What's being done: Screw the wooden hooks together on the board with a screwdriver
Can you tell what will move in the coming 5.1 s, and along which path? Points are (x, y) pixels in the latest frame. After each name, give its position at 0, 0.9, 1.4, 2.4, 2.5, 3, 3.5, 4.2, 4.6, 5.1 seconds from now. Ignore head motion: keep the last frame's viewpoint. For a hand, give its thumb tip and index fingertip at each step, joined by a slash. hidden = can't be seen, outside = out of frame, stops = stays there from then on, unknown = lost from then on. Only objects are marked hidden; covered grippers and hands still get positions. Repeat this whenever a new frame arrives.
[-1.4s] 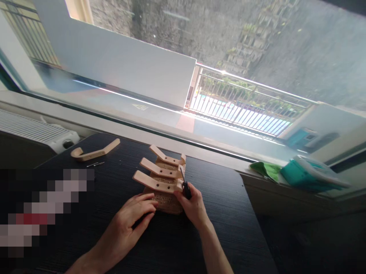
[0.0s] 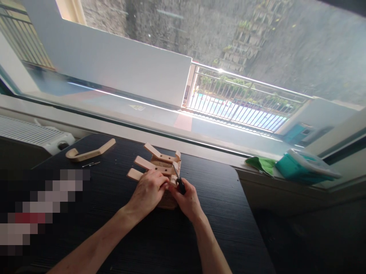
black-handled screwdriver: (180, 183) (170, 179) (168, 177) (164, 176) (164, 176) (163, 175) (165, 176) (165, 177) stops
right hand: (171, 187)/(172, 187) (175, 178)/(177, 184) (174, 176)/(175, 181) (169, 173)/(170, 178) (167, 174)/(168, 178) (168, 172)/(166, 177) (167, 175)/(168, 178) (166, 175)/(164, 177) (167, 172)/(169, 176) (166, 175)/(167, 178)

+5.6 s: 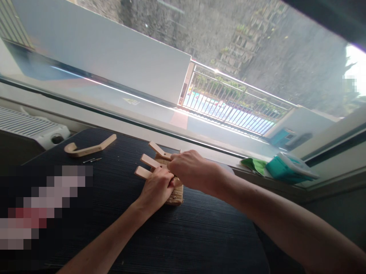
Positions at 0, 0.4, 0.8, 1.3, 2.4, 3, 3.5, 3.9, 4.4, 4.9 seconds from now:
left hand: (170, 181)/(173, 182) (171, 181)/(173, 183) (171, 181)/(174, 181) (137, 160)/(137, 155) (154, 181)/(153, 178) (159, 197)/(158, 172) stops
right hand: (177, 176)/(177, 177) (178, 177)/(179, 176) (177, 175)/(176, 176) (178, 169)/(175, 174) (180, 171)/(178, 176) (179, 170)/(178, 175) (178, 168)/(174, 172) (178, 172)/(177, 173) (177, 172)/(177, 173) (177, 168)/(174, 172)

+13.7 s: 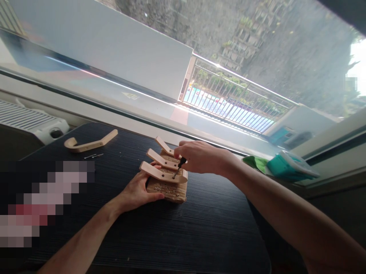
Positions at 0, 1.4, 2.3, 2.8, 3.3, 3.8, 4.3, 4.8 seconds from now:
left hand: (163, 194)/(162, 168) (176, 166)/(177, 167) (184, 168)/(179, 169) (185, 168)/(177, 172) (185, 168)/(175, 171) (188, 168)/(177, 170) stops
right hand: (184, 164)/(176, 163) (185, 152)/(180, 157) (187, 153)/(180, 150) (188, 153)/(185, 150) (188, 152)/(184, 150) (188, 152)/(182, 150) (187, 153)/(186, 152) (186, 153)/(185, 156)

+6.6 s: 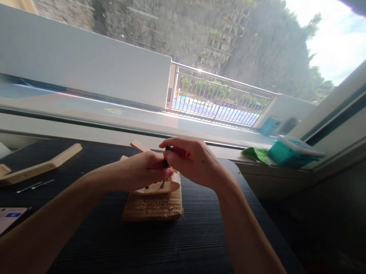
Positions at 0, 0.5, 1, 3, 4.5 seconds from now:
left hand: (172, 174)/(163, 182) (172, 173)/(162, 182) (168, 174)/(159, 183) (166, 178)/(166, 180) (167, 181)/(158, 184)

